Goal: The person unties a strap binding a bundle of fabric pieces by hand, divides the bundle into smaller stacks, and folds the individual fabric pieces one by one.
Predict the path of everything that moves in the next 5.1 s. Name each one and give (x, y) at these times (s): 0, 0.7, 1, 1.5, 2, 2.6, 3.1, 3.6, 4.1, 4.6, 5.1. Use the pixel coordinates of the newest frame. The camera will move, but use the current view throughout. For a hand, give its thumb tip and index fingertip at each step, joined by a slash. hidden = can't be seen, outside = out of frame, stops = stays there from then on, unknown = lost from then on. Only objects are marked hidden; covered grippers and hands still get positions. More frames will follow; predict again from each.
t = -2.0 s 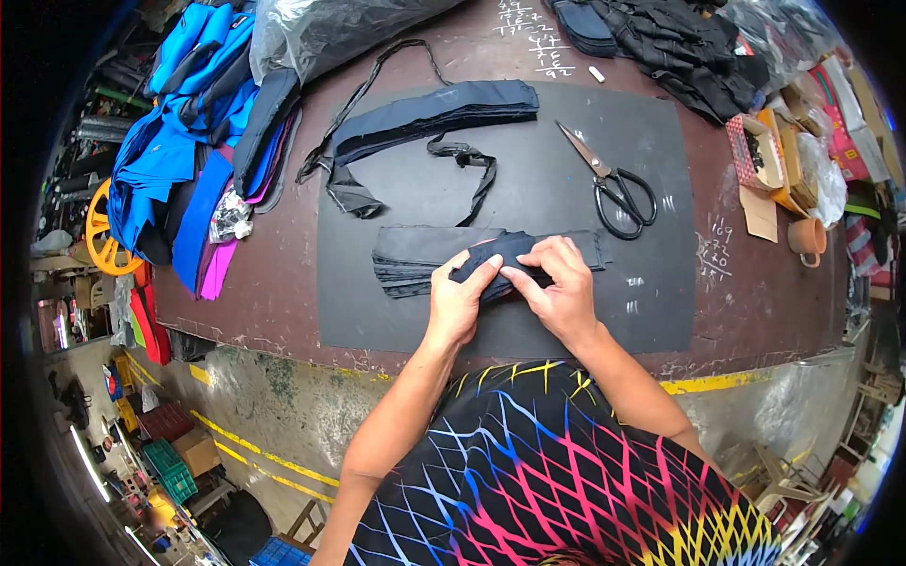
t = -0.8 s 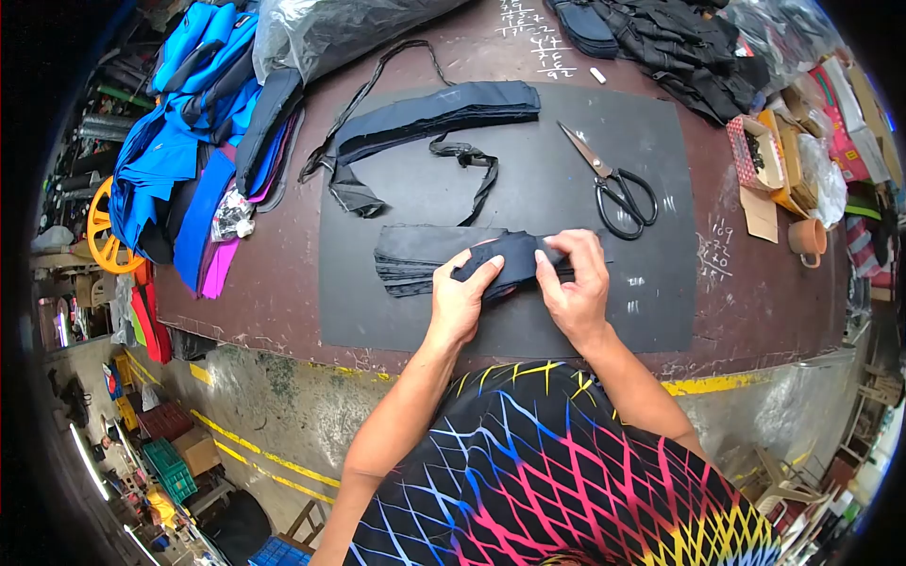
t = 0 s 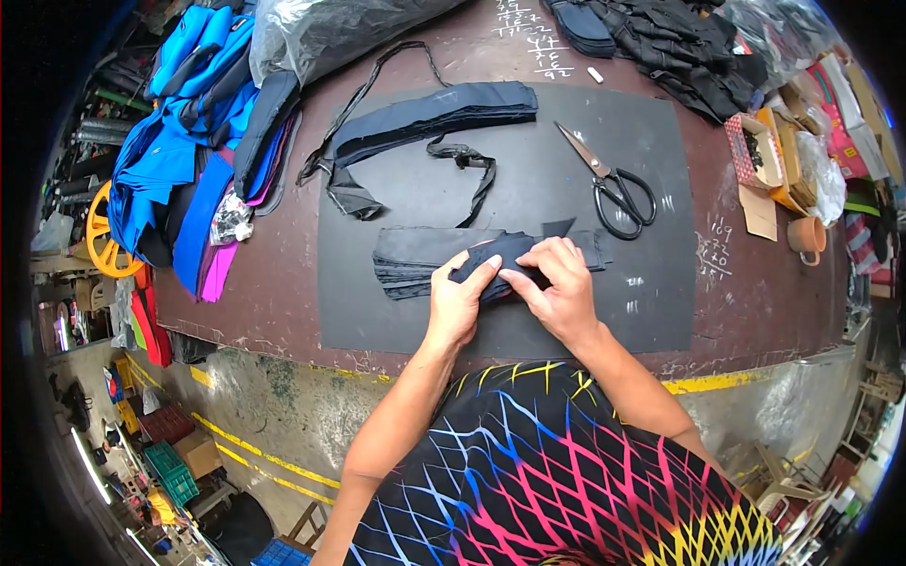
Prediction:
right hand: (517, 268)/(527, 265) (517, 269)/(525, 262) (522, 262)/(533, 257) (516, 270)/(527, 262) (519, 269)/(527, 261) (518, 270)/(526, 259) (520, 266)/(529, 262) (530, 260)/(539, 259) (527, 259)/(540, 251) (521, 263)/(532, 258) (519, 265)/(529, 258)

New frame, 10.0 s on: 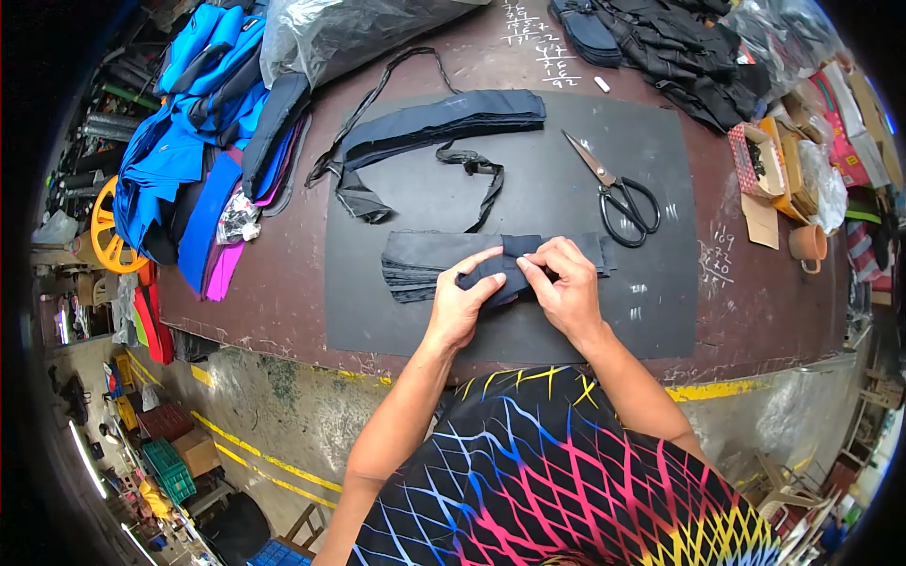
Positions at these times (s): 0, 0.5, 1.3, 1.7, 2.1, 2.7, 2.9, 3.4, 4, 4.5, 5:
right hand: (526, 262)/(532, 259) (535, 256)/(535, 258) (529, 256)/(530, 261) (544, 248)/(541, 254) (573, 242)/(569, 249) (524, 267)/(533, 258) (543, 257)/(553, 250) (524, 268)/(533, 256) stops

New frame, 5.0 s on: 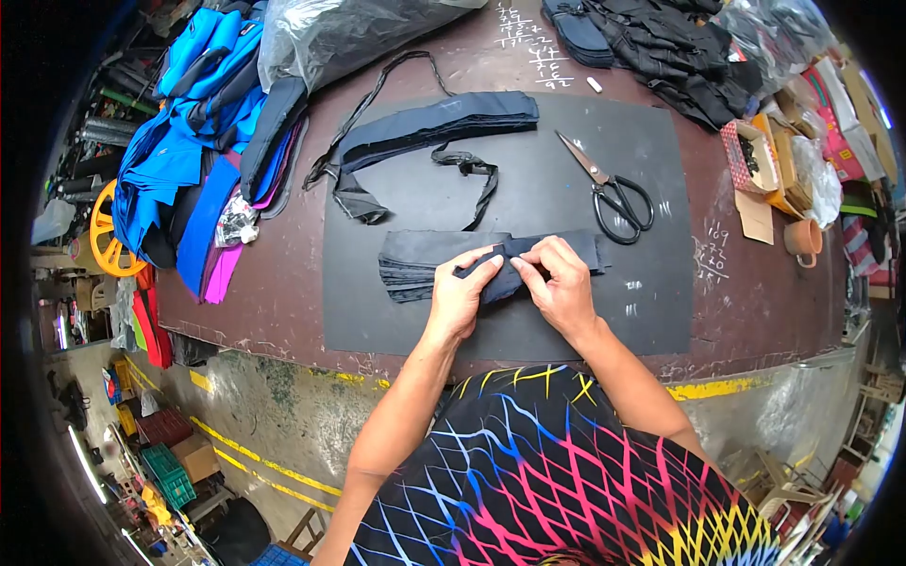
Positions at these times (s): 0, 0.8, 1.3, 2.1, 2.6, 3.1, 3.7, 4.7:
right hand: (521, 264)/(529, 257) (533, 256)/(543, 250) (543, 252)/(554, 246) (523, 268)/(531, 263) (526, 256)/(530, 257) (519, 263)/(528, 257) (520, 266)/(532, 258) (525, 267)/(535, 262)

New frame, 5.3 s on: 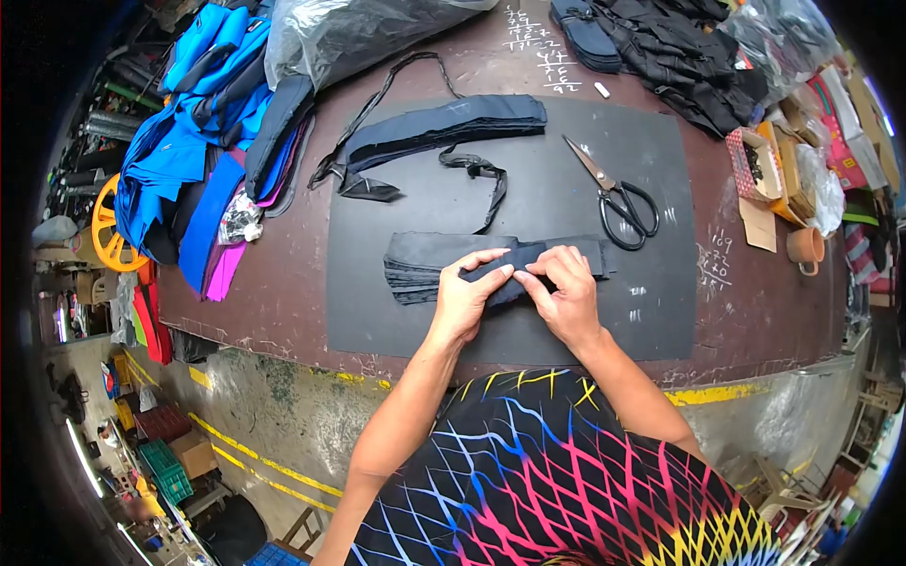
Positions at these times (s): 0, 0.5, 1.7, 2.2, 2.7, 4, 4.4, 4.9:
right hand: (521, 276)/(532, 270) (524, 273)/(534, 270) (524, 274)/(533, 270) (535, 260)/(544, 255) (526, 272)/(537, 269) (533, 265)/(547, 261) (525, 275)/(534, 272) (523, 274)/(534, 272)

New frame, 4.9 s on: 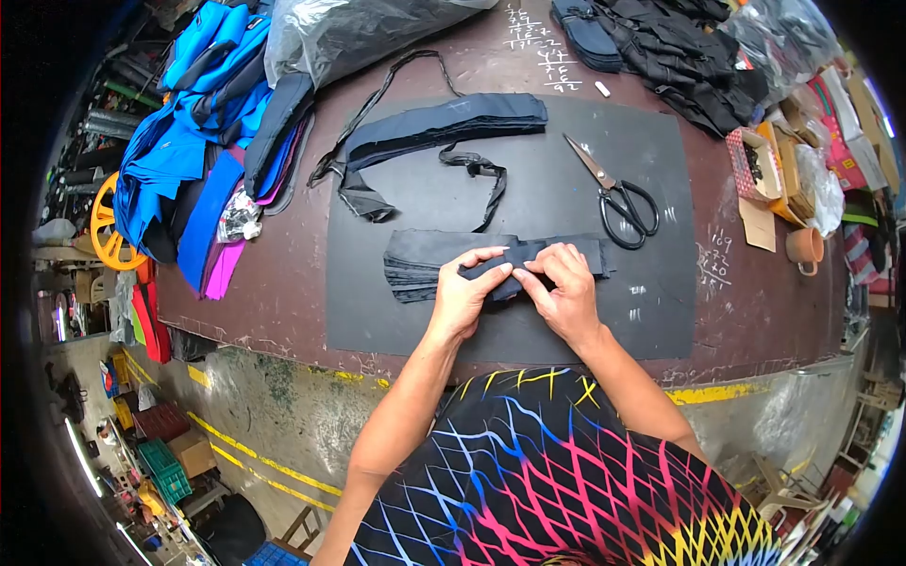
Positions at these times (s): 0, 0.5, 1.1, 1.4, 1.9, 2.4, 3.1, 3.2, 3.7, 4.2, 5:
right hand: (522, 273)/(533, 271) (529, 268)/(541, 266) (532, 270)/(544, 264) (525, 272)/(537, 268) (524, 275)/(532, 271) (550, 254)/(561, 250) (528, 266)/(535, 265) (529, 264)/(535, 265) (554, 247)/(562, 251) (526, 271)/(533, 269) (566, 240)/(557, 250)

